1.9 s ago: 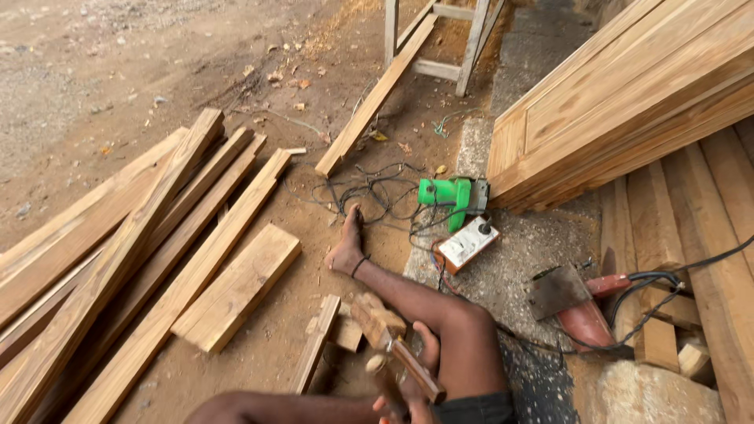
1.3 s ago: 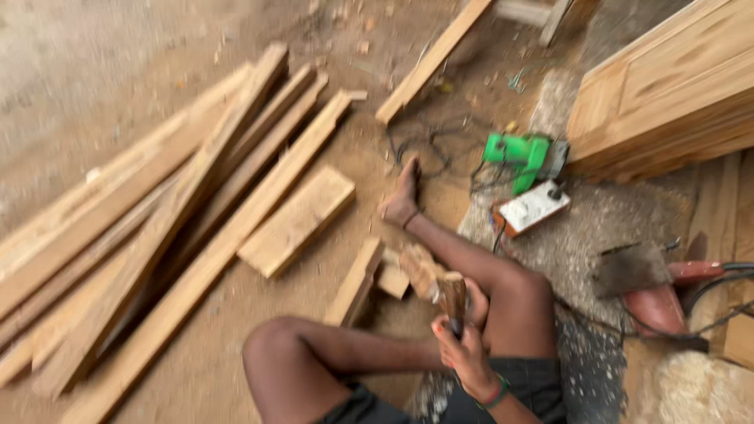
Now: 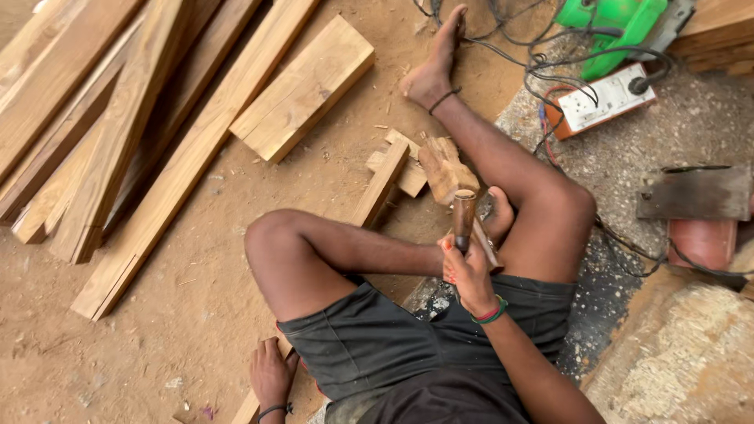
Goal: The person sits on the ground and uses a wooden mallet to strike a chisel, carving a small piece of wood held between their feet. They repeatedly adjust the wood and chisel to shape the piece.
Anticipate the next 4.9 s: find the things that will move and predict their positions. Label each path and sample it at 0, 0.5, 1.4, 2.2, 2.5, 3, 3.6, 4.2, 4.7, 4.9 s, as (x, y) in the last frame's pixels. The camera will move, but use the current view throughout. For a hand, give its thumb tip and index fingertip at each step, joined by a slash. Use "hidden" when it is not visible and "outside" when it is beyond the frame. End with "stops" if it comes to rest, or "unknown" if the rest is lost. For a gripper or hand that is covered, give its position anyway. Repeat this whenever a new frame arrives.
wooden-handled chisel: (462, 236) (455, 224) (463, 225) (410, 187) (394, 168) (374, 160) (374, 160) (398, 179) (399, 172) (393, 175)
wooden mallet: (454, 188) (454, 188) (454, 188) (454, 188) (454, 188) (445, 200) (460, 199) (490, 212) (645, 198) (656, 220)
long notched wooden plank: (365, 212) (356, 215) (364, 216) (275, 372) stops
left hand: (296, 353)/(276, 343) (289, 352)/(271, 341) (300, 357)/(280, 351) (389, 236)/(367, 171) (417, 173)/(408, 161) (395, 158)/(385, 156) (395, 164)/(386, 162) (416, 189)/(407, 181) (420, 173)/(409, 170) (415, 180)/(405, 177)
right hand: (445, 243)/(441, 247) (453, 225)/(443, 227) (454, 230)/(451, 221) (396, 204)/(401, 183) (409, 210)/(413, 187) (445, 226)/(471, 188) (484, 211)/(466, 212) (477, 248)/(479, 248) (578, 225)/(605, 200) (584, 225)/(634, 204)

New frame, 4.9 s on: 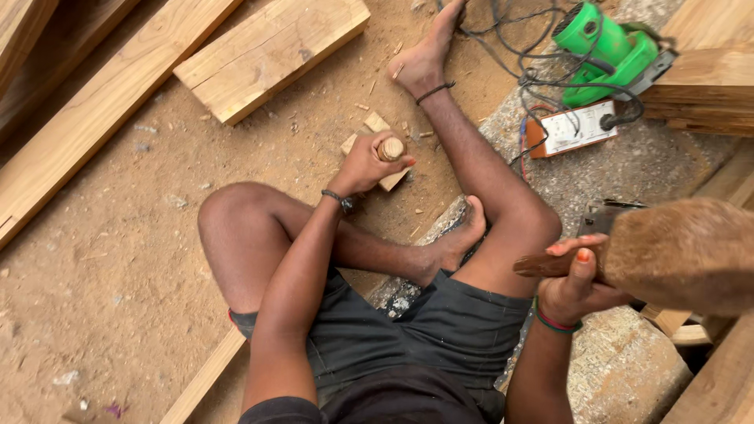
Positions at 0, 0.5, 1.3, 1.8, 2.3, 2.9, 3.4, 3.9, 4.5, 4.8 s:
wooden-handled chisel: (389, 151) (386, 152) (388, 152) (390, 151) (391, 151) (371, 138) (403, 117) (410, 124) stops
wooden mallet: (654, 257) (622, 240) (648, 220) (660, 204) (660, 199) (522, 208) (540, 219) (538, 208) stops
left hand: (413, 162)/(400, 155) (411, 165)/(399, 157) (413, 166)/(399, 160) (413, 164)/(399, 157) (415, 164)/(400, 157) (398, 143)/(387, 138) (425, 129)/(411, 124) (432, 135)/(417, 128) stops
right hand: (590, 248)/(634, 236) (564, 243)/(583, 231) outside/(697, 230) outside/(735, 223) (714, 194)/(725, 203) (495, 236)/(533, 207) (516, 256)/(524, 255) (516, 244)/(527, 239) stops

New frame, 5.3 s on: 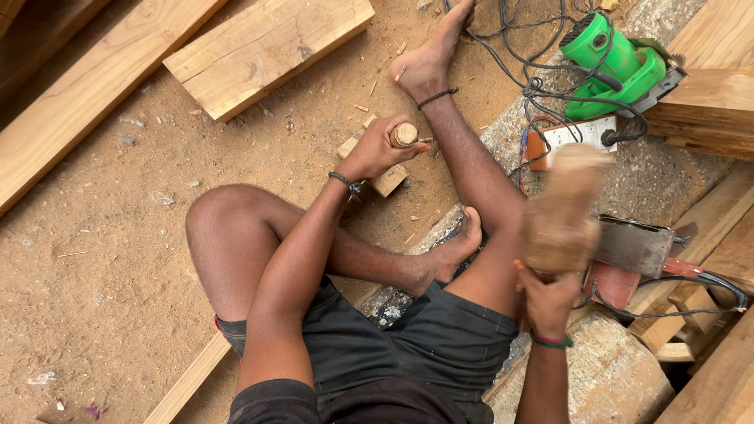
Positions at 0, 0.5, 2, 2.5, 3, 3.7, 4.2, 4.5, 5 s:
wooden-handled chisel: (402, 135) (404, 136) (418, 244) (397, 272) (493, 269) (472, 267) (472, 251) (477, 250) (480, 255)
wooden mallet: (558, 233) (715, 219) (404, 171) (420, 215) stops
long notched wooden plank: (212, 353) (212, 353) (212, 353) (212, 353) (345, 177) (0, 351) outside outside outside
left hand: (426, 151)/(412, 143) (427, 152)/(413, 143) (453, 233)/(439, 209) (331, 263)/(303, 231) (223, 295)/(201, 287) (52, 324)/(10, 346) unknown
right hand: (517, 262)/(532, 259) (416, 75)/(483, 22) (353, 188)/(362, 158) (372, 286)/(373, 279) (458, 248)/(450, 253) (452, 231)/(456, 212) (455, 219)/(457, 203) (461, 215)/(463, 203) (453, 225)/(457, 199)

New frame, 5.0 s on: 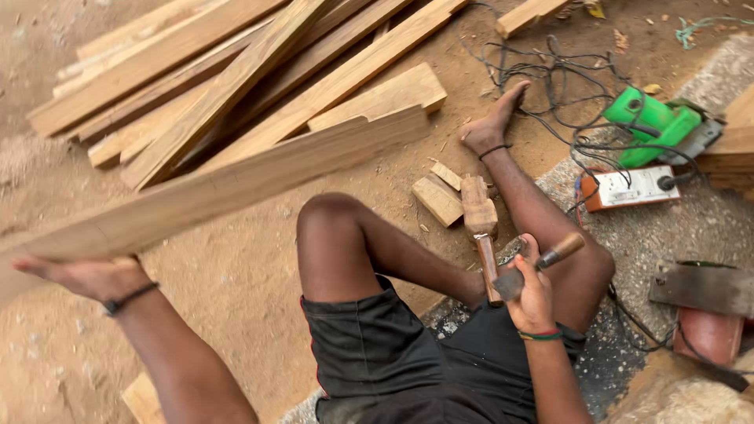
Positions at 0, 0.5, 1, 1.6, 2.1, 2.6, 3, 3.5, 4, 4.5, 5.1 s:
wooden-handled chisel: (538, 265) (454, 231) (437, 179) stops
long notched wooden plank: (153, 212) (222, 245) (245, 267) (244, 265) (264, 260) (291, 144) (496, 133) (524, 159) (545, 137) (526, 105) (500, 41)
left hand: (19, 263)/(36, 252) (150, 270)/(160, 258) (195, 279)/(208, 273) (191, 278)/(199, 269) (212, 281)/(223, 275) (248, 130)/(257, 122) (504, 123)/(482, 123) (522, 168)/(509, 169) (439, 222)/(442, 222) (427, 211)/(420, 208) (412, 110)/(413, 120)
right hand: (515, 257)/(519, 238) (439, 230)/(452, 238) (422, 195)/(435, 199) (475, 183)/(482, 183) (459, 223)/(473, 192) (438, 300)/(422, 273) (474, 307)/(472, 305) (467, 308)/(464, 310) (486, 219)/(480, 221) (480, 160)/(479, 161) (518, 155)/(515, 158)

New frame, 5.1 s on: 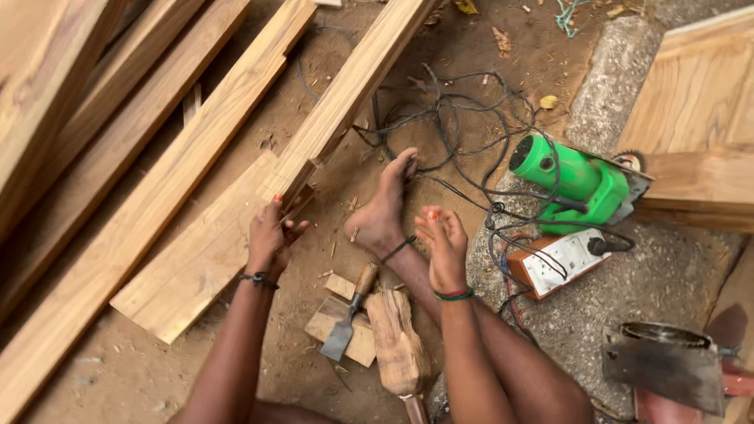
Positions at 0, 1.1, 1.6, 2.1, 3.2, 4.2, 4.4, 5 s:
long notched wooden plank: (357, 77) (407, 96) (418, 97) (404, 47) (350, 65) stops
long notched wooden plank: (153, 200) (153, 200) (153, 200) (153, 200) (144, 250) (236, 339) (273, 342) outside
left hand: (277, 196)/(287, 202) (332, 269)/(322, 250) (332, 266)/(325, 265) (353, 110)/(351, 119) (87, 373)/(12, 371) outside outside outside
right hand: (433, 219)/(431, 217) (389, 144)/(391, 142) (388, 153)/(399, 152) (392, 72)/(421, 51) (488, 288)/(514, 256) (414, 405)/(414, 375) (332, 422)/(333, 391) (334, 297)/(352, 283)

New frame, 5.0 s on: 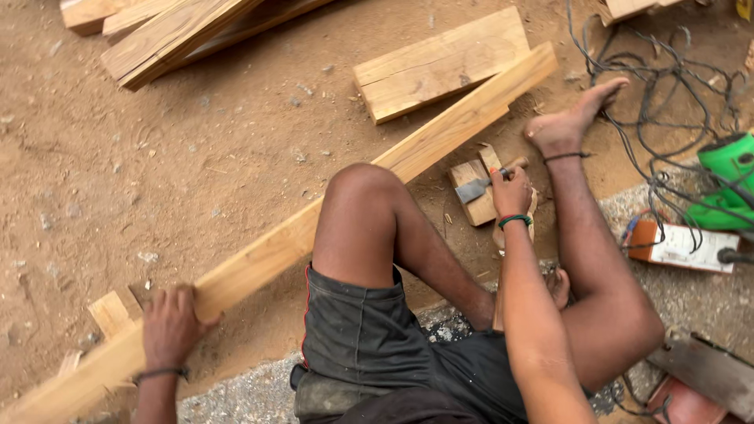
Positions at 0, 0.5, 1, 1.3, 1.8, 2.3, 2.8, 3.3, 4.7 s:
wooden-handled chisel: (489, 181) (486, 177) (486, 211) (482, 213) (496, 217) (477, 219) (485, 222) (517, 224) (511, 240)
long notched wooden plank: (289, 241) (281, 234) (395, 195) (401, 210) (413, 217) (407, 222) (409, 221) (417, 223) (423, 221)
left hand: (219, 317)/(189, 290) (230, 271)/(208, 251) (326, 231)/(324, 218) (318, 253)/(311, 232) (306, 278)/(297, 255) (297, 280)/(293, 259) (305, 281)/(295, 254) (307, 285)/(296, 252) (561, 275)/(576, 255)
right hand: (493, 170)/(508, 172) (477, 171)/(506, 172) (498, 191)/(512, 206) (502, 194)/(519, 197) (515, 192)/(518, 201) (497, 195)/(507, 199) (501, 193)/(512, 201) (520, 200)/(530, 209) (488, 256)/(506, 248)

